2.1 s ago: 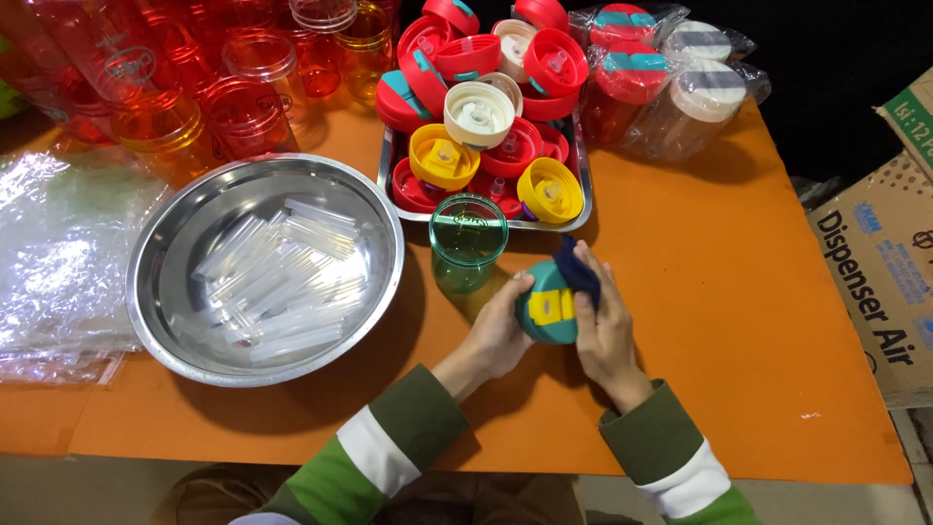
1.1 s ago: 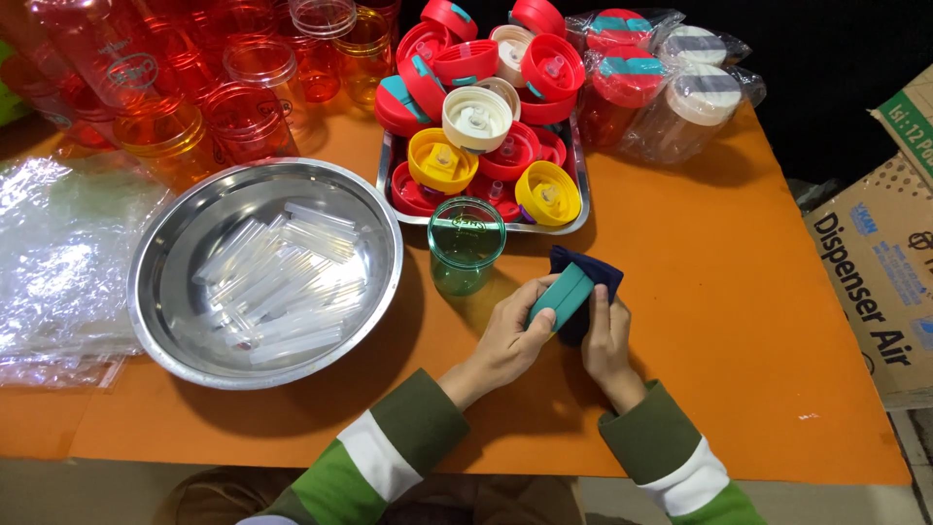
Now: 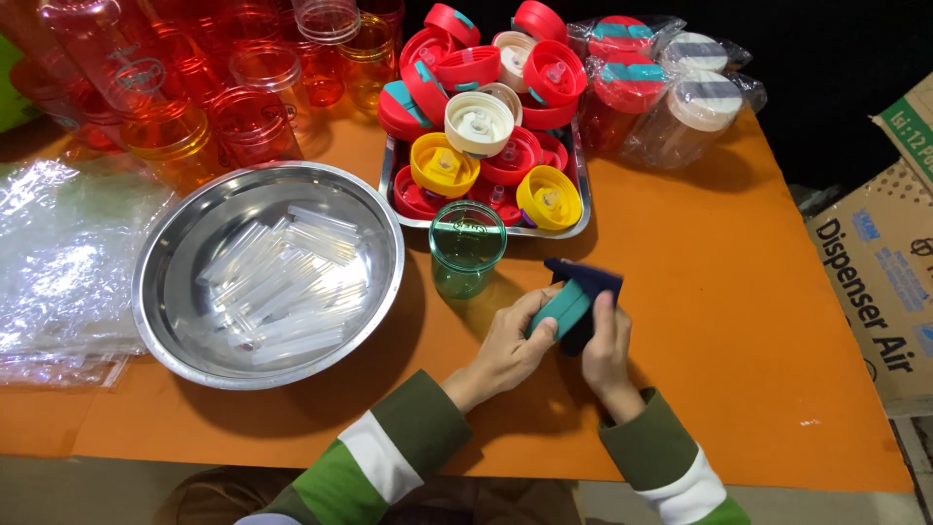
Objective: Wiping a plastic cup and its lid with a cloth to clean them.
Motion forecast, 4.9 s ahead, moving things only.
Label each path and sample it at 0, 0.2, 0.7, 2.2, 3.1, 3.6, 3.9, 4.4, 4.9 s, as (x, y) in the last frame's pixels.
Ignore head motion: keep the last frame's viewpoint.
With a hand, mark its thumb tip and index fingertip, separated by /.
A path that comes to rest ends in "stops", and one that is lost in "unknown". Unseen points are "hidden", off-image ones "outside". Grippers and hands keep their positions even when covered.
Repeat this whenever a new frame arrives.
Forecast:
teal lid with yellow flip tab: (560, 312) (560, 308) (561, 316) (571, 291) (562, 317) (573, 309) (548, 316) (562, 303) (583, 308)
dark blue cloth: (588, 289) (582, 297) (593, 292) (602, 303) (597, 309) (590, 312) (586, 303) (583, 322) (612, 302)
left hand: (557, 315)/(556, 323) (549, 311)/(549, 319) (553, 321)/(547, 334) (563, 313)/(558, 268) (560, 339)/(562, 298) (564, 333)/(566, 301) (552, 335)/(559, 298) (562, 327)/(552, 300) (574, 330)/(583, 292)
right hand: (607, 307)/(575, 301) (608, 305)/(578, 299) (608, 315)/(575, 300) (624, 297)/(606, 301) (607, 306)/(593, 284) (609, 294)/(577, 291) (581, 346)/(573, 296) (605, 290)/(571, 281) (542, 327)/(615, 274)

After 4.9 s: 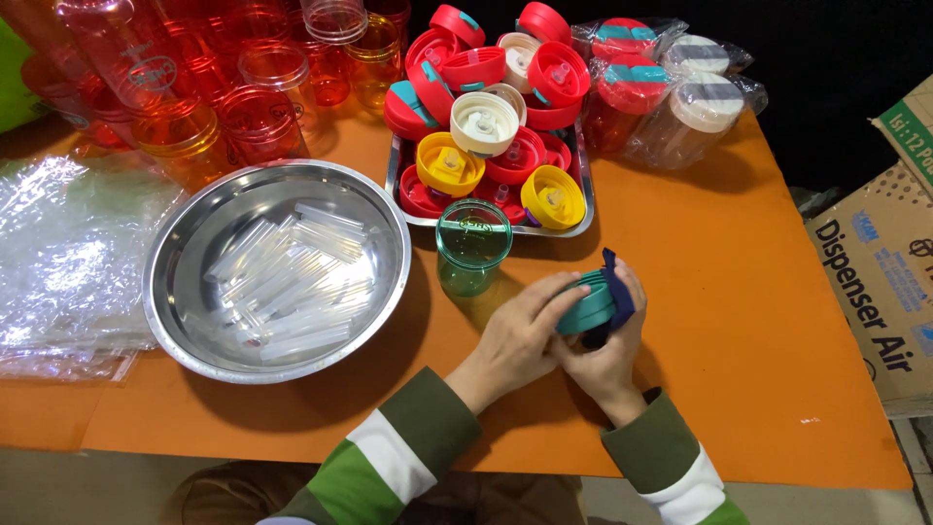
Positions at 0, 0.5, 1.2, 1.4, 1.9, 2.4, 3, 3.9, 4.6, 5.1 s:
teal lid with yellow flip tab: (586, 303) (573, 290) (566, 297) (562, 296) (566, 302) (557, 310) (557, 308) hidden (573, 314) (567, 304)
dark blue cloth: (615, 298) (603, 289) (596, 295) (599, 296) (589, 318) (588, 305) (587, 300) (585, 306) (611, 302) (596, 312)
left hand: (578, 325)/(587, 288) (565, 311)/(552, 258) (565, 312)/(563, 274) (573, 310)/(563, 259) (573, 317)/(549, 261) (563, 319)/(562, 283) (569, 331)/(577, 267) (566, 344)/(568, 280) (580, 338)/(580, 287) (571, 326)/(562, 287)
right hand: (546, 323)/(618, 270) (615, 296)/(604, 255) (611, 290)/(575, 276) (595, 303)/(595, 268) (609, 326)/(607, 299) (595, 323)/(578, 281) (585, 310)/(582, 273) (559, 333)/(543, 300) (619, 299)/(598, 278) (607, 318)/(578, 307)

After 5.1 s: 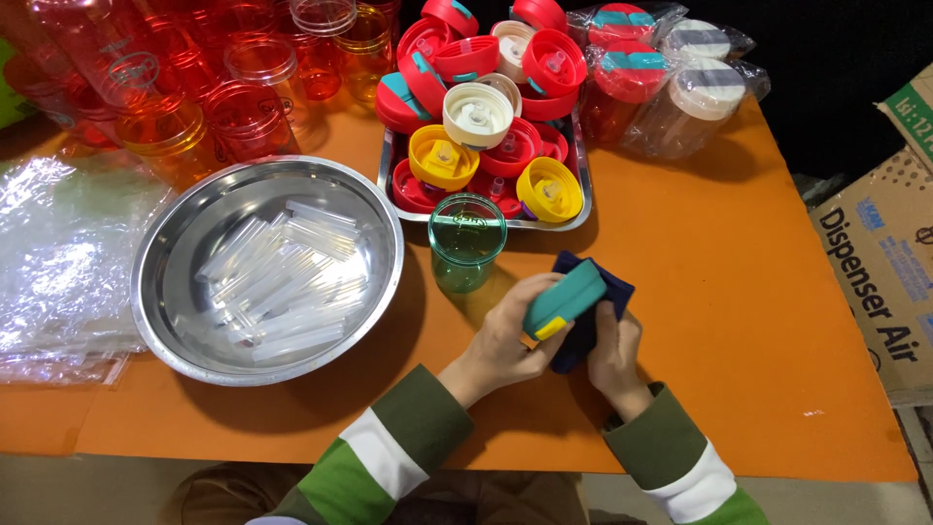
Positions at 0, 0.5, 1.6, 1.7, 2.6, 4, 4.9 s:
teal lid with yellow flip tab: (566, 300) (563, 319) (546, 284) (561, 291) (554, 283) (561, 272) (552, 289)
dark blue cloth: (596, 306) (599, 302) (588, 311) (609, 294) (595, 298) (567, 300) (599, 294)
left hand: (570, 322)/(559, 283) (574, 334)/(583, 275) (563, 305)/(514, 238) (564, 310)/(537, 244) (533, 290)/(536, 251) (533, 292)/(537, 253) (530, 287)/(534, 246)
right hand: (607, 313)/(578, 301) (605, 321)/(592, 277) (590, 323)/(591, 276) (604, 313)/(607, 266) (553, 337)/(546, 289) (524, 340)/(516, 285) (566, 324)/(559, 277)

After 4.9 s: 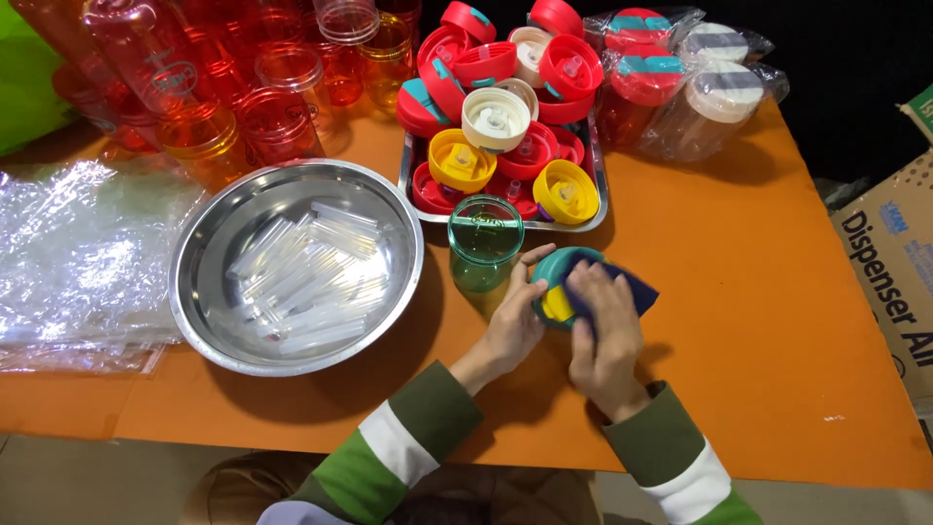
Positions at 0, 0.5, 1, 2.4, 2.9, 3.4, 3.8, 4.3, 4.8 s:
teal lid with yellow flip tab: (566, 287) (576, 282) (569, 295) (587, 308) (599, 282) (594, 313) (582, 311) (570, 272) (566, 281)
dark blue cloth: (612, 292) (597, 312) (608, 293) (622, 291) (606, 309) (597, 289) (610, 301) (574, 320) (595, 307)
left hand: (544, 285)/(548, 245) (535, 282)/(550, 249) (533, 283)/(550, 255) (582, 345)/(577, 265) (573, 353)/(575, 259) (578, 345)/(605, 287) (579, 342)/(589, 303) (534, 260)/(559, 278) (523, 261)/(566, 266)
right hand: (580, 320)/(573, 275) (565, 349)/(547, 305) (595, 328)/(571, 289) (618, 306)/(597, 279) (570, 338)/(564, 295) (629, 277)/(594, 282) (610, 296)/(602, 267) (534, 344)/(526, 305) (588, 328)/(594, 282)

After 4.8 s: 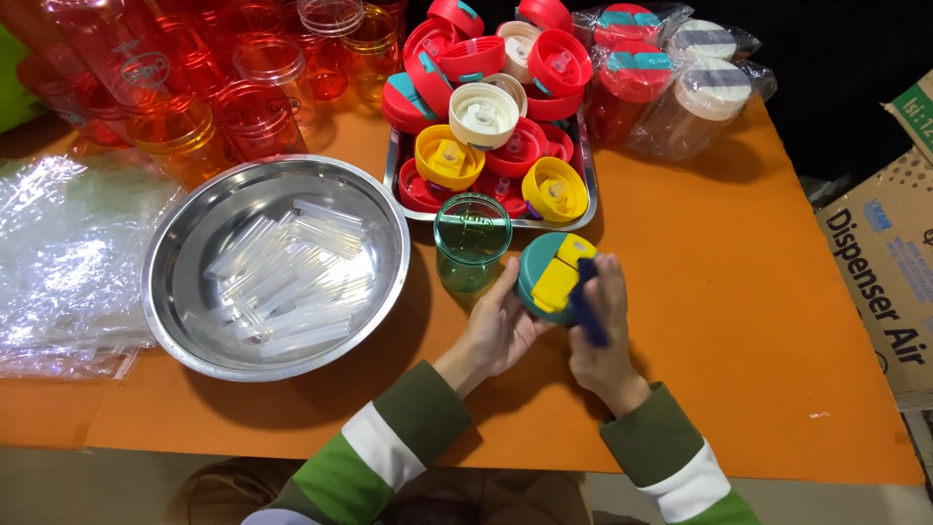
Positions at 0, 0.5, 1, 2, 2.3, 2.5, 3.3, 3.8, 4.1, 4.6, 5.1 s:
teal lid with yellow flip tab: (557, 277) (568, 287) (567, 278) (558, 277) (559, 279) (560, 286) (565, 299) (565, 303) (559, 299) (562, 301) (566, 305)
dark blue cloth: (586, 303) (587, 281) (591, 321) (652, 288) (586, 290) (586, 293) (598, 300) (604, 306) (613, 288) (613, 295) (605, 305)
left hand: (513, 257)/(556, 262) (572, 314)/(582, 306) (575, 313)/(588, 292) (584, 318)/(530, 236) (572, 319)/(544, 242) (575, 324)/(555, 249) (578, 338)/(572, 258) (576, 342)/(574, 261) (581, 340)/(565, 254) (578, 344)/(569, 254) (573, 345)/(580, 264)
right hand: (579, 325)/(585, 278) (583, 305)/(594, 253) (579, 293)/(571, 272) (661, 292)/(682, 285) (580, 322)/(565, 301) (578, 331)/(566, 304) (588, 337)/(568, 312) (586, 341)/(565, 321) (595, 325)/(574, 300) (594, 331)/(571, 311) (591, 335)/(563, 322)

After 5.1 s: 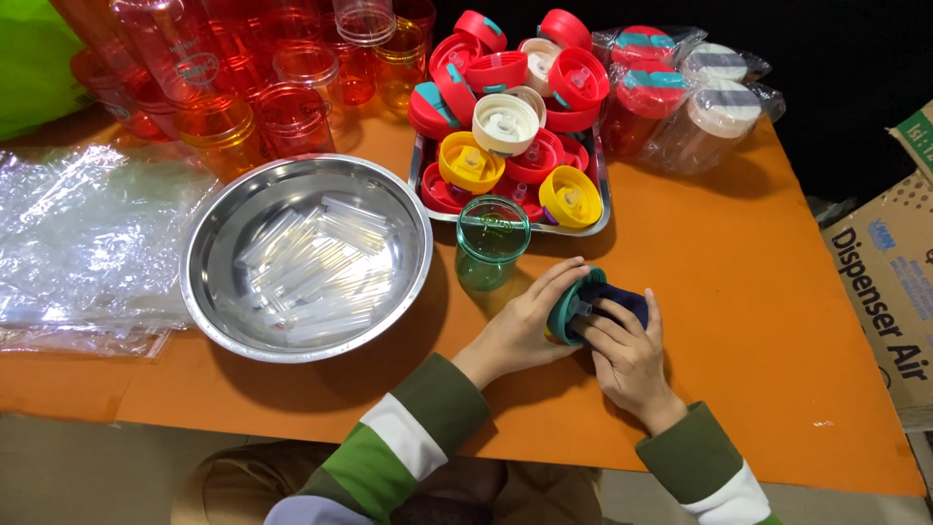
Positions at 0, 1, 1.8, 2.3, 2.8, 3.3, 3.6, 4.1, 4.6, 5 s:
teal lid with yellow flip tab: (577, 306) (578, 299) (595, 291) (589, 300) (583, 287) (582, 285) (588, 289) (587, 292) stops
dark blue cloth: (614, 309) (628, 309) (645, 323) (632, 310) (625, 307) (627, 307) (600, 329) (600, 326) (597, 332) (622, 320)
left hand: (582, 346)/(592, 267) (592, 346)/(586, 254) (593, 339)/(580, 253) (578, 296)/(583, 273) (561, 273)/(579, 271) (559, 269)/(570, 261) (566, 267)/(578, 258) (561, 269)/(576, 263) (570, 278)/(583, 269) (564, 273)/(579, 268)
right hand: (599, 338)/(572, 325) (583, 337)/(577, 324) (585, 335)/(587, 319) (604, 331)/(597, 314) (592, 327)/(592, 295) (590, 326)/(589, 297) (565, 341)/(561, 315) (566, 337)/(562, 315) (567, 346)/(564, 325) (580, 343)/(587, 318)

